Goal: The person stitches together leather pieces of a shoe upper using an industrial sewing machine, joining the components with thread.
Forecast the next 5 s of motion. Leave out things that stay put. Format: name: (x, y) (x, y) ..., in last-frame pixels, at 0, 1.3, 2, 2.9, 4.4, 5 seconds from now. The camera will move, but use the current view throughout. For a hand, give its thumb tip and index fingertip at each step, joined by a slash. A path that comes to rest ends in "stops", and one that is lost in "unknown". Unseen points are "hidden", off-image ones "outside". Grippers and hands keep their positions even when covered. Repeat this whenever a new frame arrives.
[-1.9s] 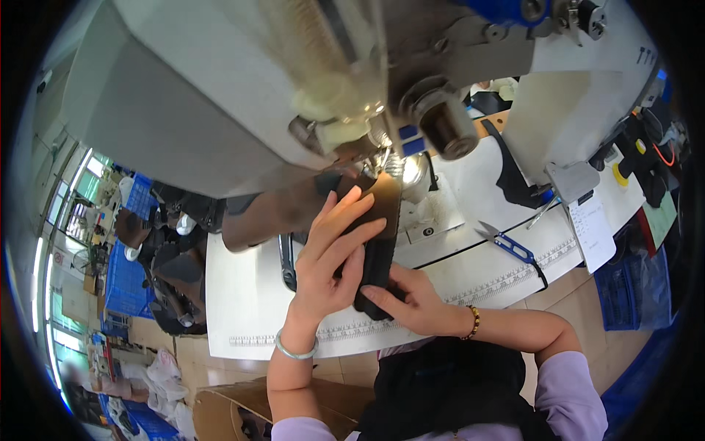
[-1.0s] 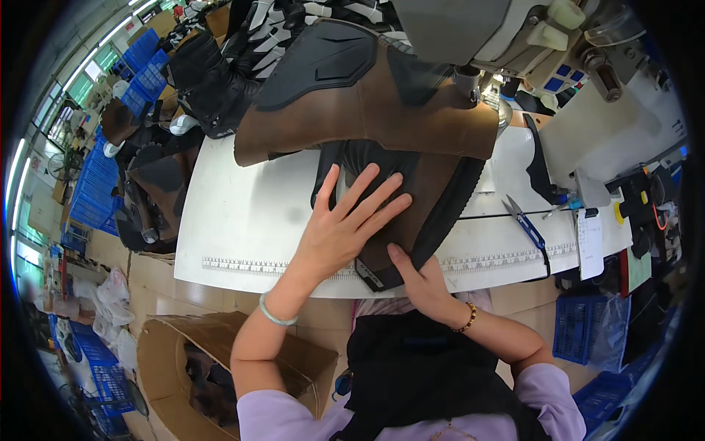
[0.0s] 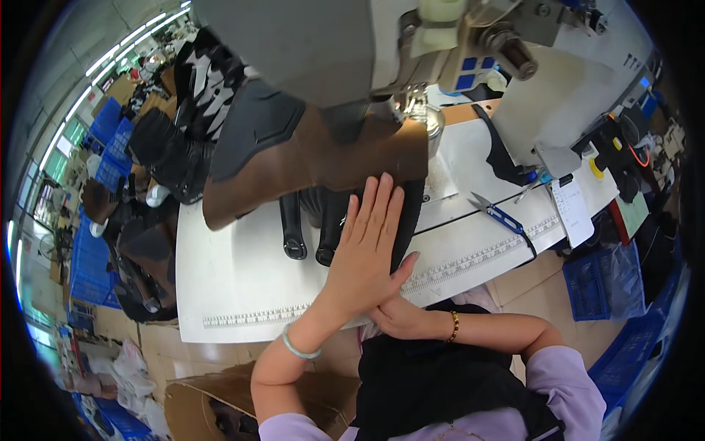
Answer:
brown and black leather boot upper: (336, 176) (330, 164) (329, 157) (324, 152) (327, 192) (316, 195)
left hand: (410, 258)/(398, 192) (386, 195)/(407, 153) (376, 182)/(393, 159) (357, 176)/(393, 144) (397, 193)/(397, 144) (213, 226)/(187, 219)
right hand: (363, 305)/(353, 296) (445, 115)/(440, 112) (439, 128)/(434, 116) (442, 126)/(434, 119) (421, 115)/(410, 118) (425, 191)/(418, 184)

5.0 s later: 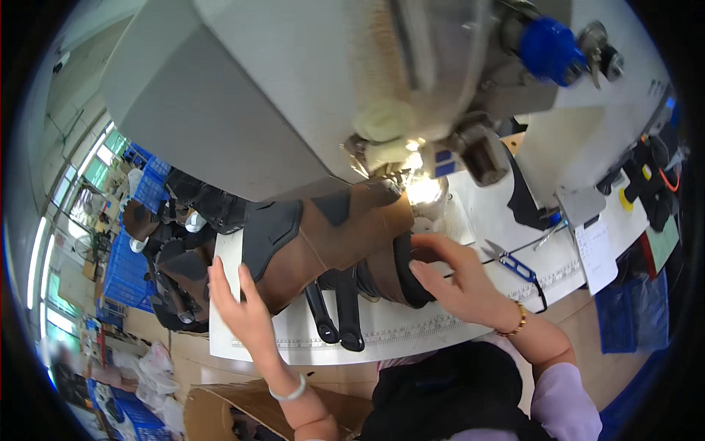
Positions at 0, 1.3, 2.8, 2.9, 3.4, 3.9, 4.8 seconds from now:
brown and black leather boot upper: (325, 254) (322, 250) (319, 247) (320, 249) (316, 248) (311, 246) (312, 243)
left hand: (239, 270)/(217, 261) (395, 255)/(395, 219) (391, 254)/(403, 225) (392, 255)/(405, 227) (386, 247)/(402, 221) (385, 236)/(399, 210) (385, 222)/(389, 202)
right hand: (421, 255)/(418, 246) (396, 273)/(392, 263) (401, 274)/(400, 267) (399, 275)/(398, 264) (399, 270)/(396, 257) (398, 259)/(399, 254) (393, 242)/(394, 240)

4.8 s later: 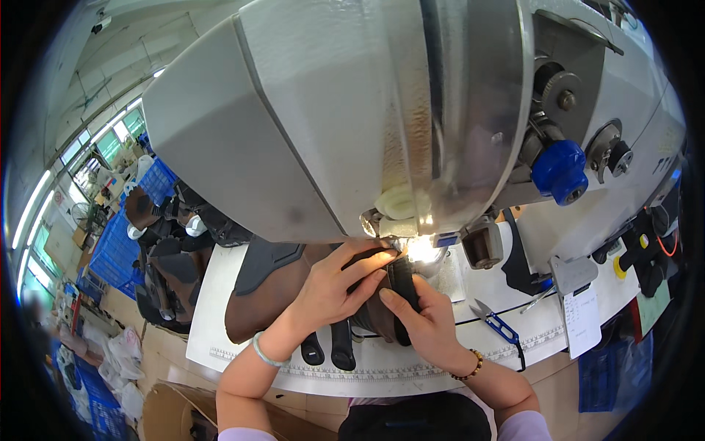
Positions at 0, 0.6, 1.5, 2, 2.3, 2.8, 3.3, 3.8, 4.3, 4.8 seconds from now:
brown and black leather boot upper: (308, 281) (305, 280) (343, 334) (371, 349) (379, 349) (373, 343) (374, 345) (389, 344) (380, 341) (378, 340)
left hand: (381, 274)/(389, 256) (383, 274)/(382, 253) (389, 265)/(380, 236) (398, 275)/(390, 228) (403, 272)/(392, 225) (396, 279)/(385, 226) (394, 279)/(383, 233) (396, 275)/(382, 238) (389, 269)/(374, 233) (325, 435)/(346, 402)
right hand: (386, 294)/(387, 291) (381, 305)/(387, 291) (427, 286)/(425, 285) (429, 264)/(434, 269) (433, 259)/(440, 266) (450, 244)/(437, 256) (438, 265)/(444, 264) (444, 258)/(449, 255) (440, 251)/(440, 241) (440, 254)/(441, 246)

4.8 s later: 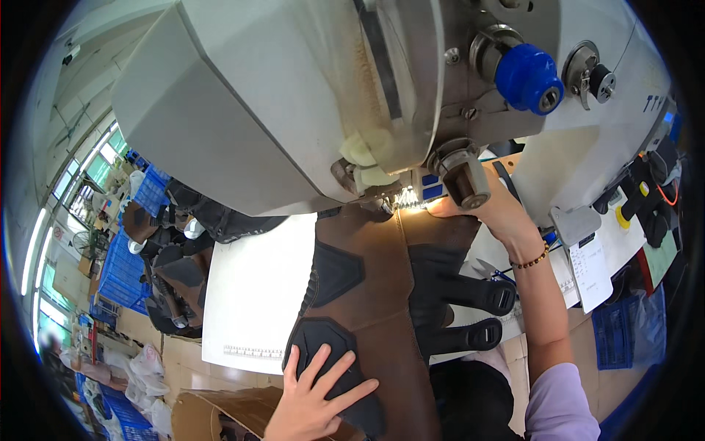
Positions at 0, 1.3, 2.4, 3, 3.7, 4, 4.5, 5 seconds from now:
brown and black leather boot upper: (386, 309) (345, 288) (331, 260) (331, 264) (341, 264) (339, 264) (336, 267) (328, 266)
left hand: (346, 415)/(363, 378) (283, 313)/(285, 305) (407, 295)/(400, 256) (398, 275)/(402, 239) (388, 268)/(407, 235) (393, 271)/(408, 238) (385, 272)/(399, 233) (391, 277)/(399, 234)
right hand: (437, 211)/(437, 203) (430, 226)/(435, 231) (424, 271)/(414, 249) (418, 272)/(406, 266) (411, 325)/(408, 314) (413, 322)/(410, 320) (412, 306)/(407, 294) (418, 270)/(407, 263)

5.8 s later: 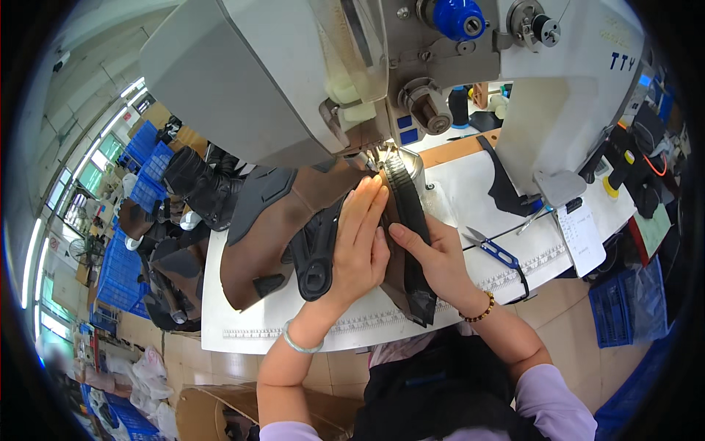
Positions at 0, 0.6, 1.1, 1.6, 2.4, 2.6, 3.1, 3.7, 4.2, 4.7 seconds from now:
left hand: (374, 229)/(382, 190) (382, 236)/(386, 194) (382, 232)/(385, 193) (375, 228)/(380, 192) (383, 239)/(383, 200) (386, 281)/(387, 238) (360, 282)/(390, 224) (352, 287)/(389, 221) (363, 279)/(388, 215) (361, 278)/(383, 209)
right hand: (396, 228)/(387, 220) (406, 233)/(399, 229) (402, 229)/(392, 220) (395, 225)/(387, 218) (394, 212)/(386, 208) (398, 244)/(398, 227) (395, 245)/(390, 227) (396, 240)/(387, 228) (398, 242)/(390, 232) (393, 231)/(386, 226)

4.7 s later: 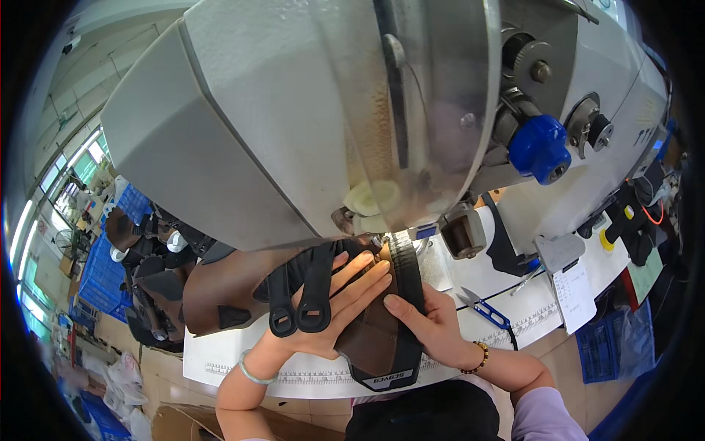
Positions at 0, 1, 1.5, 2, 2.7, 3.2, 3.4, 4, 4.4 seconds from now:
left hand: (354, 340)/(383, 276) (338, 323)/(382, 269) (342, 328)/(382, 274) (351, 315)/(384, 269) (368, 314)/(388, 267) (370, 313)/(388, 268) (371, 311)/(385, 269) (364, 308)/(385, 266) (356, 298)/(381, 264)
right hand: (391, 300)/(383, 292) (395, 310)/(384, 300) (393, 317)/(386, 303) (397, 302)/(385, 290) (399, 299)/(388, 282) (399, 296)/(387, 281) (397, 292)/(385, 277) (394, 287)/(383, 274) (391, 299)/(387, 281)

